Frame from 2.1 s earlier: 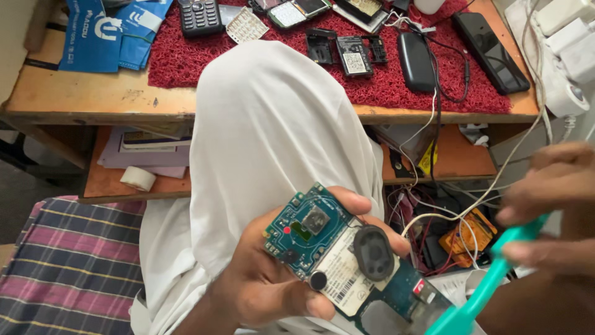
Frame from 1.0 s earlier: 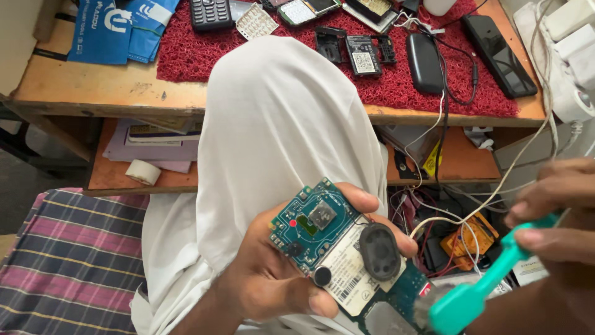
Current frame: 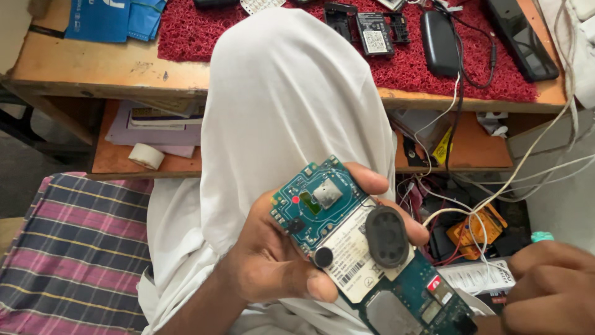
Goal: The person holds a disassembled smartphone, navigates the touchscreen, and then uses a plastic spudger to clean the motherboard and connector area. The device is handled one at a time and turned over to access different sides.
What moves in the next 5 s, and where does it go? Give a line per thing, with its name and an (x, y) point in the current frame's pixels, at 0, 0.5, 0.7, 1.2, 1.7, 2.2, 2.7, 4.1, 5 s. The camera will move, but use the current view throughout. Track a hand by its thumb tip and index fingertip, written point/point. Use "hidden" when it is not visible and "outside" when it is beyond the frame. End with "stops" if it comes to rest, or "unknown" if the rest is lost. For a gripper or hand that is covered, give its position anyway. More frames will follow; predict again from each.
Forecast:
green phone circuit board: (370, 258) (375, 257) (377, 257) (376, 246) (381, 242) (382, 242) (380, 242) (379, 269) (380, 260)
teal plastic brush: (542, 238) (539, 239) (549, 234) (512, 245) (507, 278) (522, 274) (489, 267) (533, 315) (525, 298)
left hand: (326, 290)/(379, 182) (341, 289)/(384, 184) (346, 292)/(380, 183) (381, 287)/(370, 176) (387, 280)/(379, 175) (385, 273)/(381, 175) (386, 275)/(378, 176) (371, 326)/(376, 212) (382, 322)/(360, 192)
right hand: outside/(518, 326) outside/(481, 325) (484, 323)/(484, 291) (520, 244)/(505, 200) (521, 287)/(500, 239) (527, 263)/(504, 224) (516, 278)/(480, 219) (521, 321)/(495, 289) outside/(474, 310)

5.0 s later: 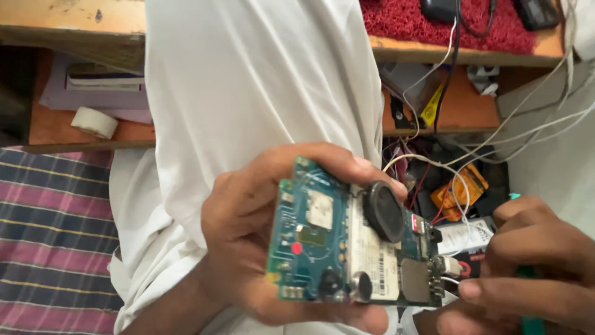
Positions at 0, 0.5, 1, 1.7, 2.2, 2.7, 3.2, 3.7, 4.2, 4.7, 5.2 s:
green phone circuit board: (367, 247) (361, 244) (359, 220) (356, 236) (366, 237) (370, 213) (375, 223) (376, 219) (372, 218) (375, 202) (376, 204)
teal plastic brush: (528, 274) (516, 293) (517, 316) (507, 305) (508, 326) (551, 304) (584, 234) (585, 230) (569, 225) (537, 200) (526, 199)
white USB charging cable: (450, 266) (462, 277) (462, 263) (461, 239) (468, 255) (491, 264) (488, 299) (486, 299) (478, 292) (486, 267) (484, 261)
left hand: (370, 322)/(342, 161) (364, 313)/(328, 162) (396, 285)/(333, 151) (395, 301)/(335, 157) (369, 269)/(329, 157) (369, 237)/(317, 92) (323, 216)/(331, 74) (311, 210)/(330, 79) (315, 208)/(336, 76) (304, 197)/(335, 96) (300, 204)/(330, 115)
right hand: (456, 317)/(470, 291) (452, 322)/(463, 299) (432, 288)/(472, 270) (428, 275)/(470, 257) (436, 288)/(462, 278) (429, 293)/(462, 277) (454, 307)/(505, 329) (433, 295)/(512, 317) (418, 297)/(466, 304) (417, 274)/(482, 280) (423, 260)/(496, 259)

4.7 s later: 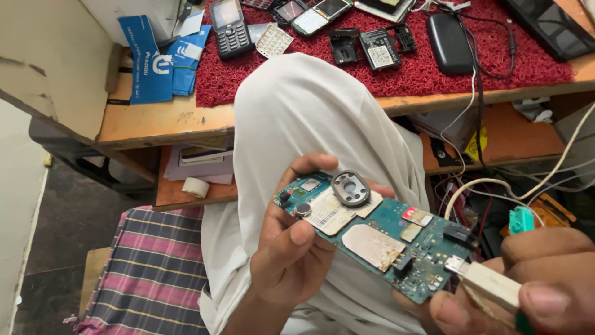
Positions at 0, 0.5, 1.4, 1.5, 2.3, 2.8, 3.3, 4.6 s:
green phone circuit board: (370, 228) (371, 229) (365, 232) (362, 234) (348, 262) (352, 270) (340, 261) (341, 244)
teal plastic brush: (522, 221) (514, 222) (524, 284) (537, 332) (469, 292) (457, 290) (455, 301) (450, 312)
white USB charging cable: (489, 285) (490, 281) (500, 256) (491, 252) (425, 232) (414, 234) (425, 249) (413, 260)
left hand: (303, 221)/(332, 159) (301, 226)/(328, 171) (331, 256)/(305, 156) (337, 265)/(301, 156) (368, 300)/(329, 195) (364, 294)/(340, 207) (351, 299)/(335, 195) (354, 284)/(324, 194)
right hand: (432, 294)/(476, 293) (438, 282)/(488, 274) (466, 292)/(519, 262) (441, 282)/(487, 267) (414, 269)/(431, 236) (407, 276)/(422, 236) (402, 283)/(426, 251) (402, 280)/(416, 261)

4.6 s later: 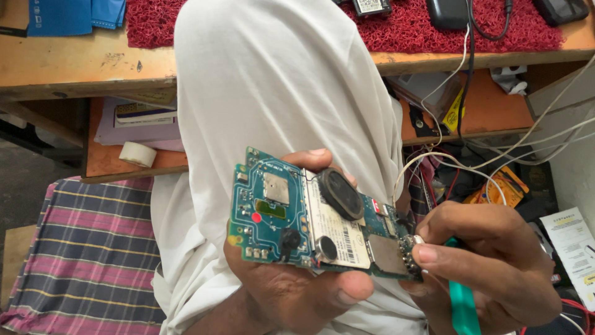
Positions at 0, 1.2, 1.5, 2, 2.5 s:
green phone circuit board: (335, 223) (334, 220) (333, 224) (334, 219) (364, 195)
teal plastic brush: (462, 302) (464, 304) (463, 304) (465, 304) (532, 298)
white USB charging cable: (417, 240) (418, 238) (419, 241) (422, 241) (441, 168)
left hand: (363, 284)/(313, 160) (362, 282)/(314, 152) (356, 287)/(311, 155) (351, 277)/(303, 149) (364, 221)/(325, 175)
right hand: (402, 262)/(424, 243) (403, 266)/(426, 244) (401, 268)/(430, 241) (410, 262)/(435, 239) (467, 244)/(457, 209)

